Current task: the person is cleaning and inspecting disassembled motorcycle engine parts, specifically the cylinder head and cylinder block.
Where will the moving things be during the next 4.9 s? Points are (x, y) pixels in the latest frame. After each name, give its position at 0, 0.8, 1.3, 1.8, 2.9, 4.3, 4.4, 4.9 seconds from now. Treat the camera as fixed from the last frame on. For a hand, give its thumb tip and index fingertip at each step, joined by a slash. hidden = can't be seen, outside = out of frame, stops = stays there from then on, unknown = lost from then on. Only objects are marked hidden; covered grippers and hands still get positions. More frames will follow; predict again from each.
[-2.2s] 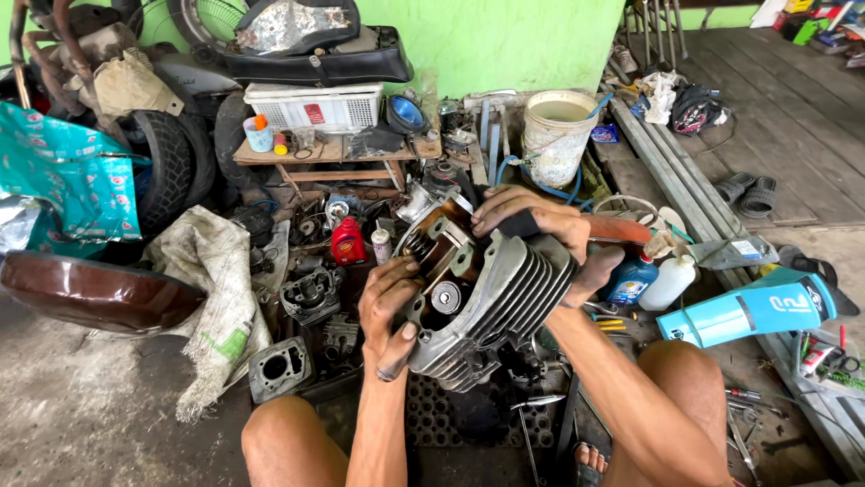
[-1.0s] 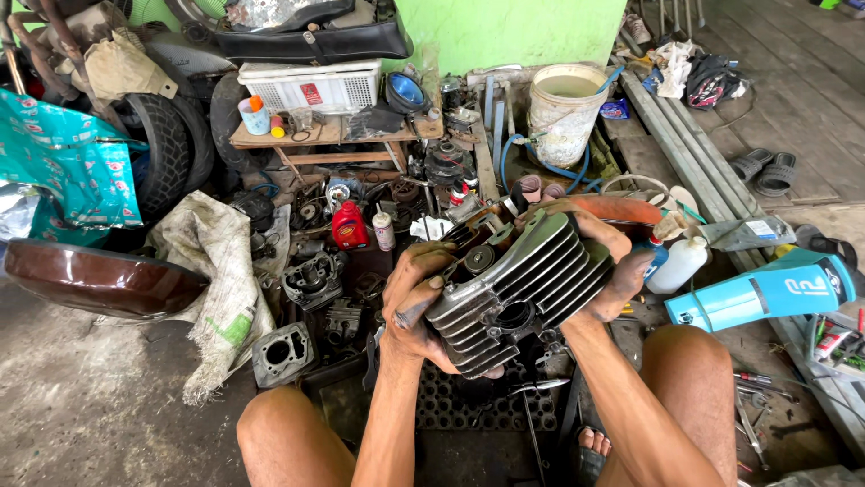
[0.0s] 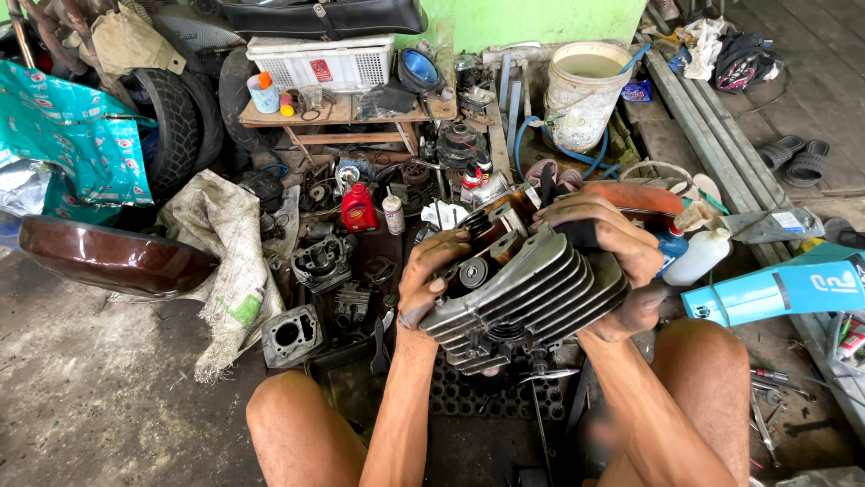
finned metal cylinder head: (520, 281) (517, 291) (520, 283) (490, 240) (502, 236) (439, 370) (441, 365) (446, 365)
black cloth rag: (520, 365) (515, 373) (515, 370) (502, 349) (488, 341) (488, 341) (488, 341) (483, 357)
left hand: (452, 302)/(459, 274) (453, 301)/(467, 280) (464, 332)/(467, 272) (426, 187)/(456, 176) (444, 244)/(496, 242) (400, 388)/(385, 400) (396, 360)/(393, 359) (444, 351)/(418, 343)
right hand: (662, 297)/(545, 245) (616, 306)/(545, 241) (622, 281)/(547, 232) (594, 169)/(513, 184) (533, 219)/(540, 170) (416, 360)/(422, 361) (417, 347)/(428, 341) (497, 354)/(514, 345)

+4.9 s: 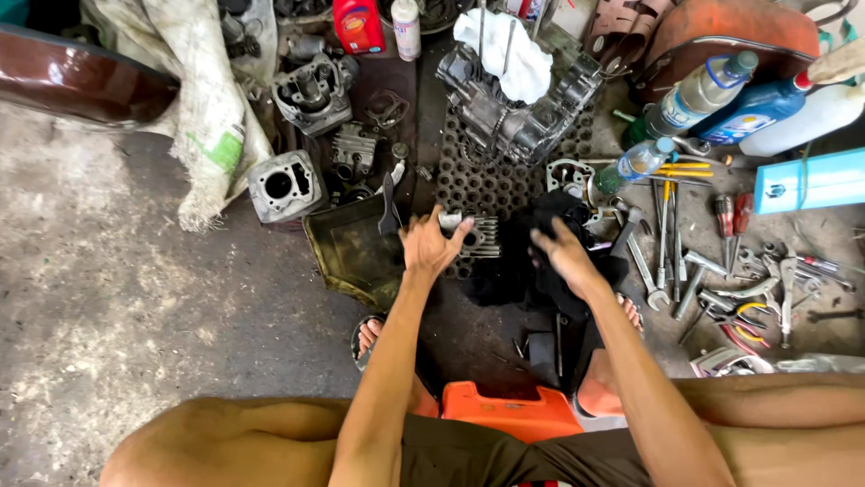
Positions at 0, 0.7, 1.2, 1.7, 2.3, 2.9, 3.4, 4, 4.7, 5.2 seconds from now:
finned metal cylinder head: (470, 237) (486, 240) (491, 243) (494, 232) (491, 243) (492, 239) (494, 240) (497, 233) stops
black cloth rag: (547, 260) (524, 258) (524, 275) (512, 264) (515, 282) (522, 274) (521, 279) (529, 276) (538, 269) (533, 263)
left hand: (470, 223)/(437, 208) (493, 205)/(474, 208) (500, 203)/(481, 210) (495, 200)/(477, 205) (499, 205)/(481, 211) (498, 199)/(481, 207) (498, 204)/(481, 206) (500, 199)/(483, 203) stops
right hand: (535, 231)/(554, 220) (492, 270)/(490, 248) (531, 254)/(505, 242) (498, 258)/(496, 254) (499, 285)/(499, 259) (563, 274)/(550, 242) (497, 276)/(497, 252) (500, 272)/(504, 244) (501, 268)/(501, 248) (500, 271)/(500, 251)

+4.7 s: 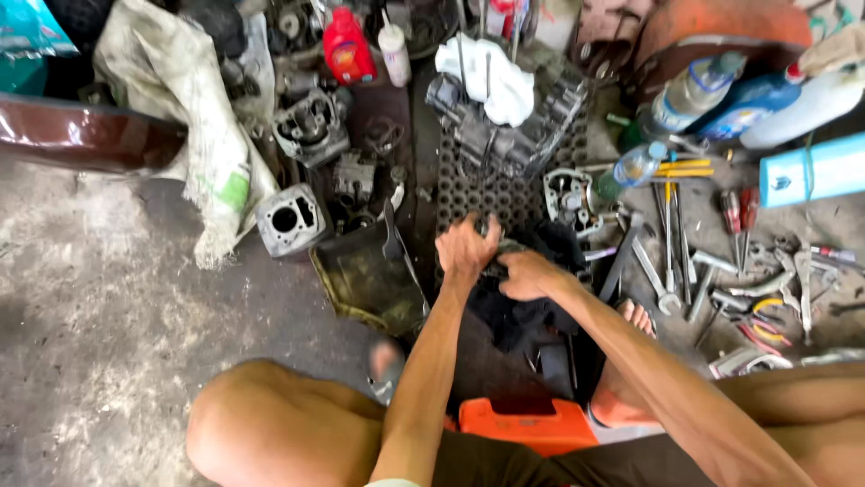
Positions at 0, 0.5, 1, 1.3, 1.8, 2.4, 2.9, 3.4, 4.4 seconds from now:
right hand: (500, 284)/(500, 264) (501, 287)/(500, 266) (505, 290)/(501, 263) (495, 287)/(502, 266) (492, 273)/(504, 261) (502, 282)/(499, 265) (531, 252)/(514, 260) (505, 295)/(509, 267) (531, 298)/(536, 260)

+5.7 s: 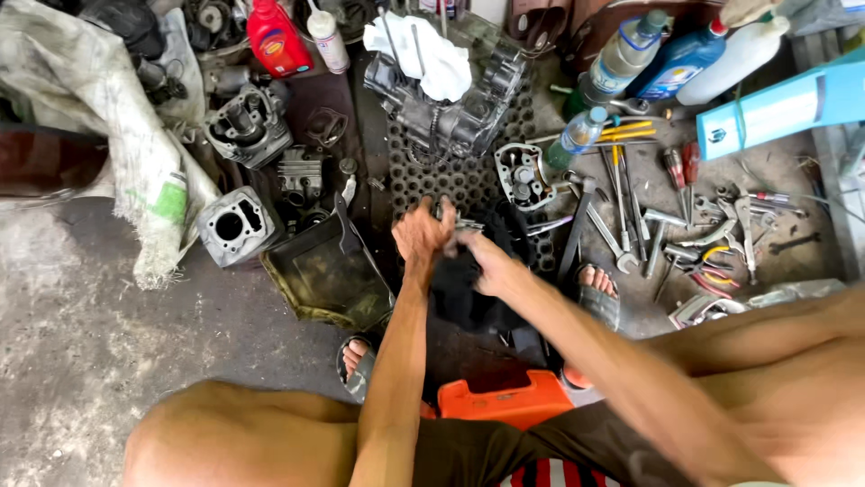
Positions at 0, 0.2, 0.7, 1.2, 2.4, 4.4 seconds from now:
right hand: (445, 266)/(442, 257) (451, 275)/(461, 241) (452, 291)/(454, 254) (496, 238)/(461, 238) (441, 282)/(450, 253) unknown

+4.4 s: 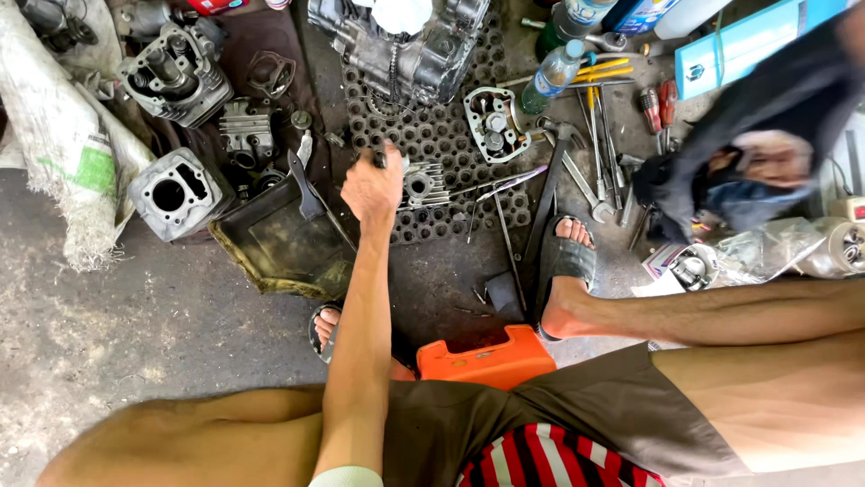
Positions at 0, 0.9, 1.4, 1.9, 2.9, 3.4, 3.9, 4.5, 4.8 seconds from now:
thin T-handle socket wrench: (493, 183) (493, 183) (493, 183) (493, 183) (482, 203) (477, 204) (484, 202) stops
slim silver metal tool: (515, 181) (515, 181) (515, 181) hidden hidden (529, 190) (532, 187) (529, 191) (528, 193)
left hand: (392, 146)/(384, 164) (384, 144)/(377, 163) (377, 145)/(375, 164) (383, 149)/(375, 167) (382, 150)/(376, 172) (378, 147)/(375, 170) (378, 146)/(375, 168) (374, 148)/(371, 171) (369, 148)/(368, 171)

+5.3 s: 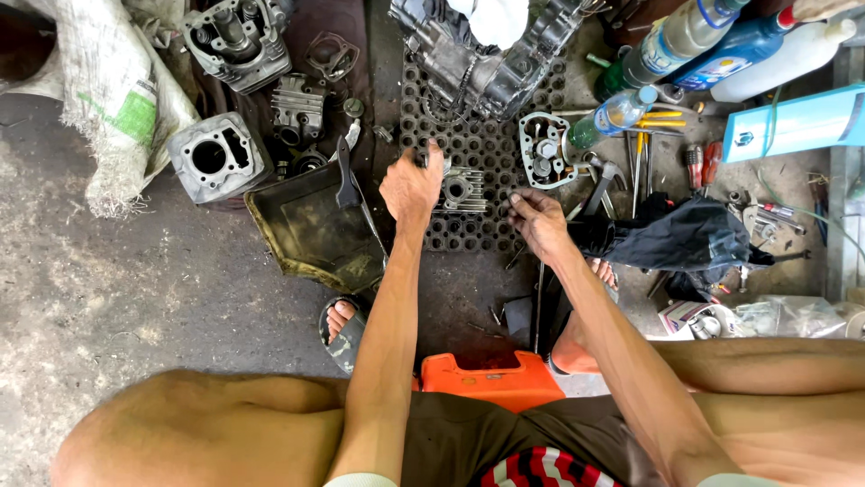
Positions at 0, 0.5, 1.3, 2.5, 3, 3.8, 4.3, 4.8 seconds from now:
dark gray sandpaper sheet: (519, 315) (519, 315) (519, 315) (508, 316) (503, 251) (485, 254) (476, 242) (469, 288)
thin T-handle socket wrench: (532, 219) (554, 227) (563, 231) (563, 231) (563, 231) (563, 231) (563, 231) hidden
left hand: (434, 143)/(424, 166) (451, 150)/(436, 170) (409, 155)/(393, 168) (449, 270)/(424, 269) (503, 253)/(486, 250) (488, 248)/(484, 245) (496, 242)/(485, 219) (488, 290)/(475, 275)
right hand: (509, 199)/(506, 195) (515, 232)/(517, 230) (515, 322)/(513, 299) (515, 322)/(515, 304) (561, 236)/(553, 233) (496, 239)/(493, 247) (494, 229)/(492, 232) (525, 212)/(522, 206)

